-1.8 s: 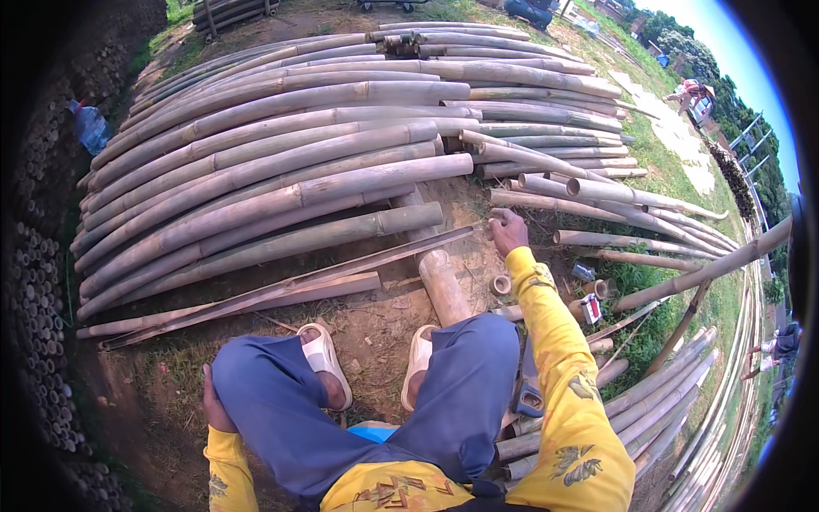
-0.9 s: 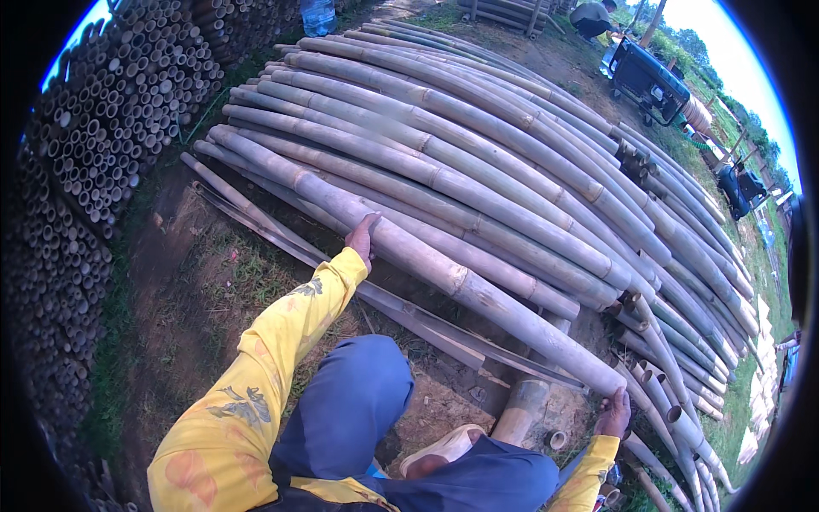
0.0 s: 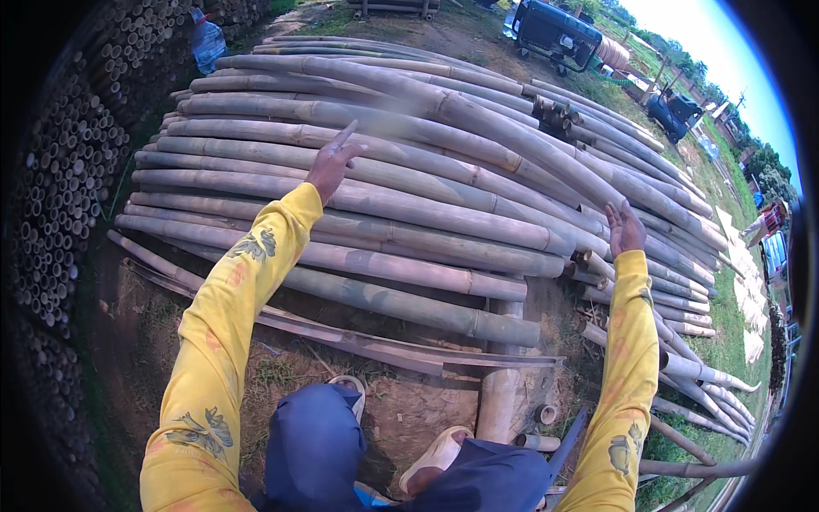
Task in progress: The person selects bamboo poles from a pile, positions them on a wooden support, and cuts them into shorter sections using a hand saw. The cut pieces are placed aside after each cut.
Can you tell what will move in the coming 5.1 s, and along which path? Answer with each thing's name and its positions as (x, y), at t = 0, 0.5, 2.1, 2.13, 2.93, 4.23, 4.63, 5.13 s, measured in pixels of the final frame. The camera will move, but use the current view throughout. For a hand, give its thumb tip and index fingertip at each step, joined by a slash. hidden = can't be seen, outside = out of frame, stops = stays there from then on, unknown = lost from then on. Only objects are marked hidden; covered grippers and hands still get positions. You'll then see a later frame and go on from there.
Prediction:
grey-green bamboo pole: (377, 201) (377, 201) (327, 266) (325, 261) (494, 117) hidden hidden hidden
pinkish bamboo pole: (333, 259) (333, 259) (333, 259) (333, 259) (333, 259) (333, 259) (312, 253) (306, 237)
left hand: (364, 146)/(359, 127) (256, 249)/(255, 252) (290, 249)/(291, 257) (293, 242)/(295, 249) (358, 162)/(350, 152) (273, 272)/(265, 278) (262, 263)/(277, 276) (284, 253)/(292, 260)
right hand: (625, 200)/(619, 197) (556, 291)/(555, 288) (620, 354)/(611, 358) (620, 360)/(612, 362) (627, 191)/(625, 189) (529, 287)/(525, 290) (538, 275)/(532, 280) (594, 369)/(584, 377)

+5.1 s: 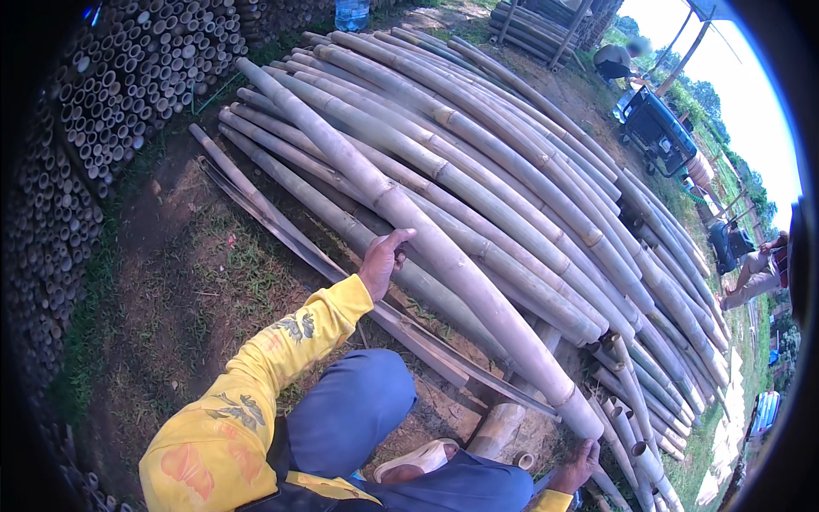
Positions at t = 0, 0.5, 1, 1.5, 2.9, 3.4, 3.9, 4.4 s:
pinkish bamboo pole: (416, 224) (561, 187) hidden hidden hidden hidden hidden hidden
green bamboo pole: (358, 236) (358, 236) (358, 236) (397, 265) (454, 187) stops
thin pale bamboo pole: (320, 262) (320, 262) (320, 262) (320, 262) (320, 262) (341, 280) (337, 276) (358, 265)
split bamboo strip: (381, 311) (381, 311) (381, 311) (381, 311) (381, 311) (381, 311) (323, 337) (409, 400)
left hand: (408, 229)/(410, 238) (509, 174)/(508, 173) (359, 222)/(357, 219) (375, 239)/(360, 251) (398, 261)/(398, 242) (357, 316)/(366, 303) (341, 354)/(347, 348) (319, 275)/(327, 291)
right hand: (593, 437)/(582, 440) (653, 362)/(648, 361) (613, 319)/(623, 306) (553, 386)/(548, 389) (647, 288)/(653, 280) (496, 411)/(510, 389) (449, 389)/(465, 360) (483, 371)/(485, 353)

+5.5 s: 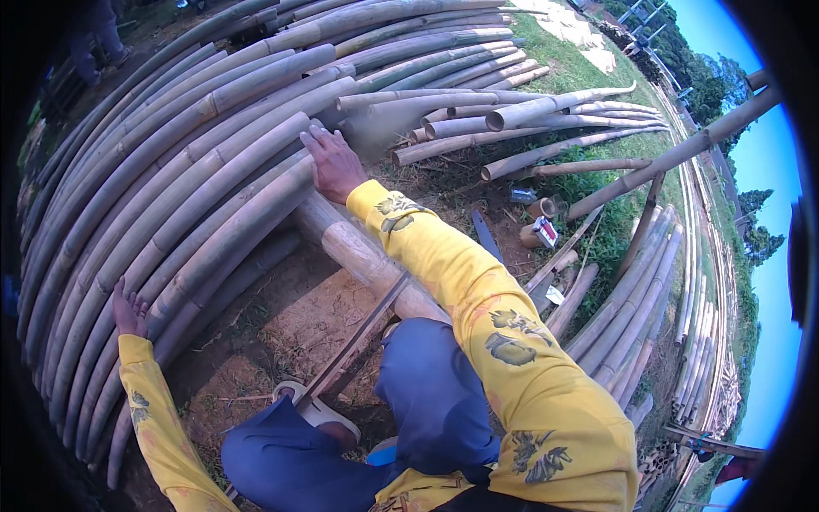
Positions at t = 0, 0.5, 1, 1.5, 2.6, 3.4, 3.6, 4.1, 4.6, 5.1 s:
long tapered bamboo pole: (563, 101) (563, 101) (551, 99) (600, 130) (514, 219) (362, 174) (380, 203) (345, 186) (361, 167) (387, 168)
left hand: (113, 286)/(120, 289) (152, 307)/(134, 294) (187, 441)/(168, 425) (135, 357)/(122, 342) (215, 374)/(188, 330) unknown
right hand: (308, 160)/(299, 136) (490, 169)/(490, 181) (508, 98)/(493, 101) (529, 129)/(516, 131) (281, 366)/(277, 323) (406, 297)/(430, 205) (398, 270)/(374, 178) (370, 204)/(340, 144) (388, 323)/(389, 281) (378, 352)/(371, 312)

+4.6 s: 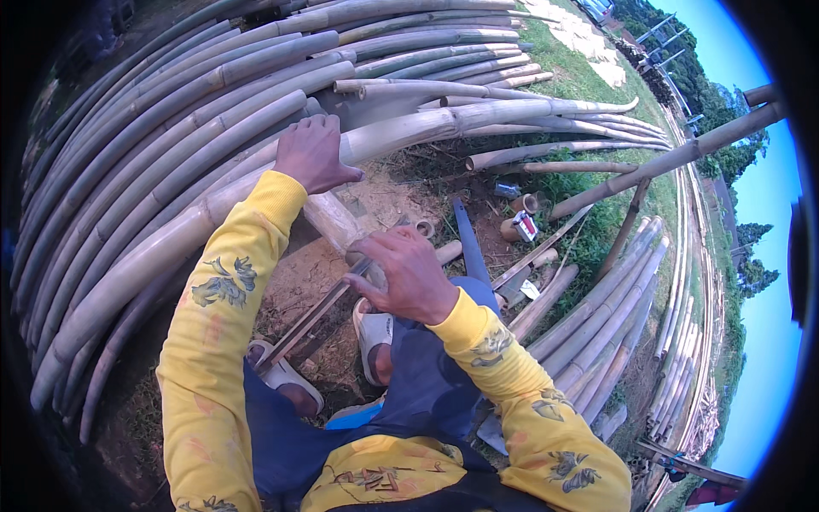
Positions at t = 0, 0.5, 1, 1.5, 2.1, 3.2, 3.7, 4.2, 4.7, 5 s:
split bamboo strip: (282, 348) (282, 348) (282, 348) (282, 348) (282, 348) (282, 348) (283, 336) (210, 391) (84, 324) (83, 255)
long tapered bamboo pole: (352, 145) (404, 151) (449, 178) (228, 228) (122, 305) (218, 490) stops
left hand: (349, 174)/(326, 123) (327, 182)/(324, 151) (146, 300)/(132, 257) (131, 291)/(117, 250) (156, 269)/(136, 231) (151, 300)/(137, 278) (273, 456)/(209, 447) (316, 479)/(271, 491) (301, 486)/(294, 492) (341, 501)/(327, 503)
right hand: (354, 279)/(359, 241) (344, 311)/(343, 274) (344, 330)/(332, 288) (339, 332)/(326, 292) (358, 317)/(330, 277) (333, 256)/(331, 257) (330, 300)/(310, 275) (305, 301)/(303, 291) (281, 240)/(277, 214) (330, 214)/(337, 184)

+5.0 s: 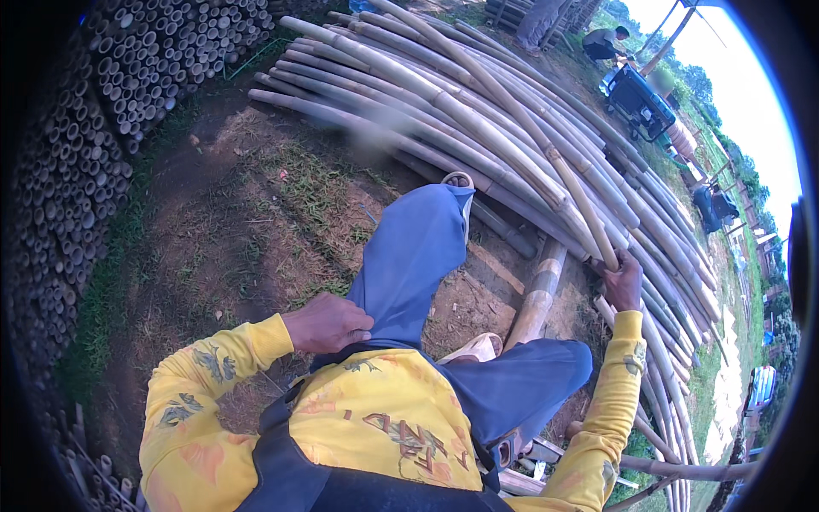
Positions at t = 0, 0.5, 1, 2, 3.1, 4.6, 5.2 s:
split bamboo strip: (518, 113) (566, 143) (485, 113) (478, 118) (533, 158) (523, 166) (395, 163)
long tapered bamboo pole: (569, 211) (569, 211) (569, 211) (569, 211) (569, 211) (647, 251) (643, 277)
left hand: (372, 344)/(362, 332) (477, 423)/(485, 406) (526, 338)/(521, 332) (458, 101)/(462, 105) (535, 173)/(529, 157) (574, 233)/(583, 228) (580, 242)/(585, 236)
right hand: (595, 259)/(606, 255) (630, 311)/(647, 311) (609, 295)/(624, 289) (586, 258)/(595, 228) (598, 254)/(602, 240) (622, 317)/(610, 322) (637, 307)/(626, 304)

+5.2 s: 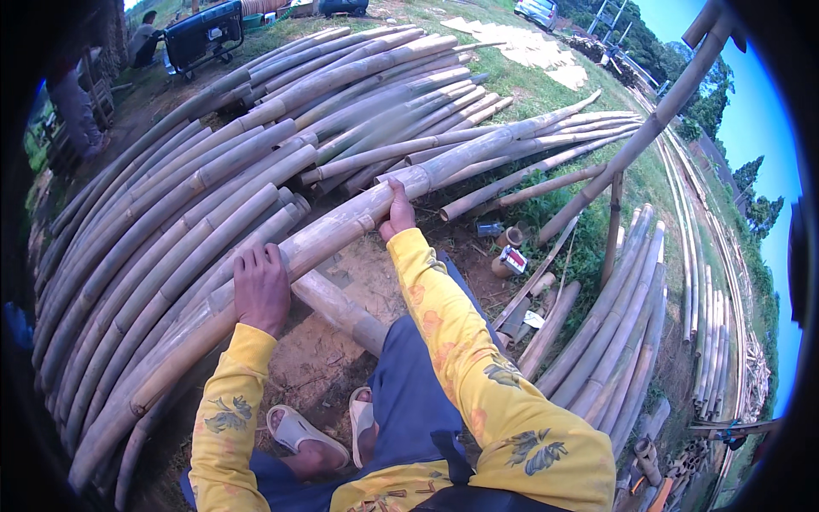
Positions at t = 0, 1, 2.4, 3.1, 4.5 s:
long tapered bamboo pole: (346, 221) (187, 382) (281, 284) (274, 298) (314, 255)
hand saw: (461, 284) (461, 284) (461, 284) (461, 284) (483, 326)
left hand: (272, 268)/(266, 256) (181, 385)/(162, 362) (183, 385)/(160, 351) (186, 384)/(166, 350) (178, 376)/(163, 342)
right hand: (391, 177)/(382, 182) (294, 274)/(273, 265) outside outside (499, 386)/(504, 384)

